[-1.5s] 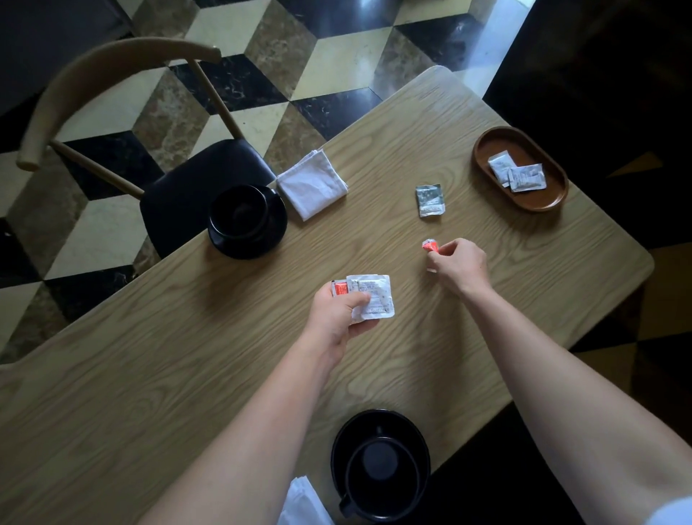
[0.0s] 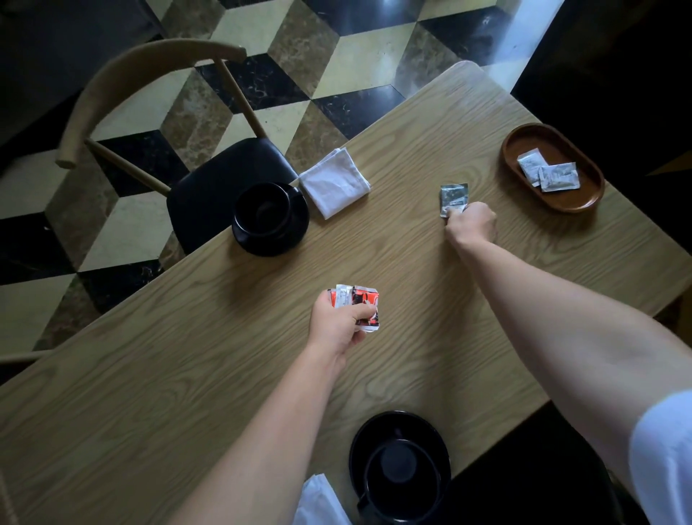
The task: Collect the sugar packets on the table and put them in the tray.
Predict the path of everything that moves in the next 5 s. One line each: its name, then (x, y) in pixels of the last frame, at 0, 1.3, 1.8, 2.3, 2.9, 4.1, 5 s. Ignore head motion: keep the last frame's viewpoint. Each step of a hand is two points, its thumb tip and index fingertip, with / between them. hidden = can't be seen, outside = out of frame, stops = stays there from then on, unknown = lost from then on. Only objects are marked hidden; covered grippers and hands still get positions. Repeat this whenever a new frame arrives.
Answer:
stack of white and red sugar packets: (348, 303) hidden hidden hidden hidden outside (659, 169)
red and black packet: (365, 306) hidden hidden hidden hidden outside (646, 140)
gray-green foil packet: (454, 199) hidden hidden hidden hidden outside outside

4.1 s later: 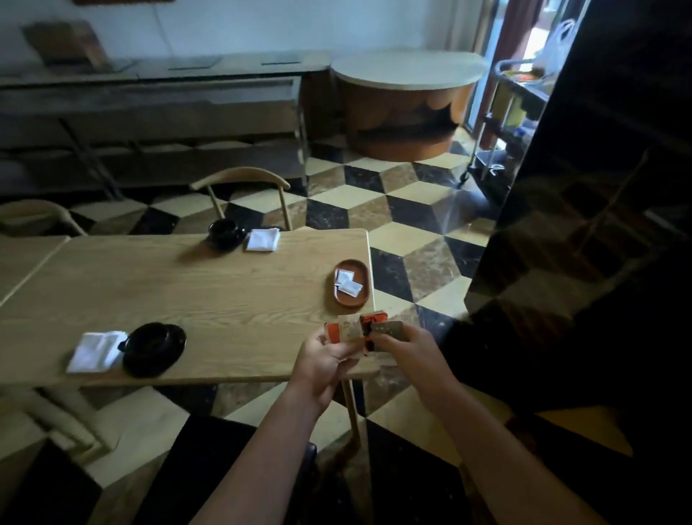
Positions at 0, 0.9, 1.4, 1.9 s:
stack of white and red sugar packets: (346, 330) (354, 280) (351, 286) (352, 288)
red and black packet: (372, 324) (364, 271) (346, 273) (343, 279)
gray-green foil packet: (387, 331) (373, 271) (351, 269) (348, 274)
left hand: (364, 344)/(357, 330) (362, 284)/(359, 282) (349, 288)/(347, 291) (338, 282)/(333, 286)
right hand: (373, 333)/(371, 331) (366, 278)/(365, 276) (353, 273)/(353, 272) (349, 278)/(351, 267)

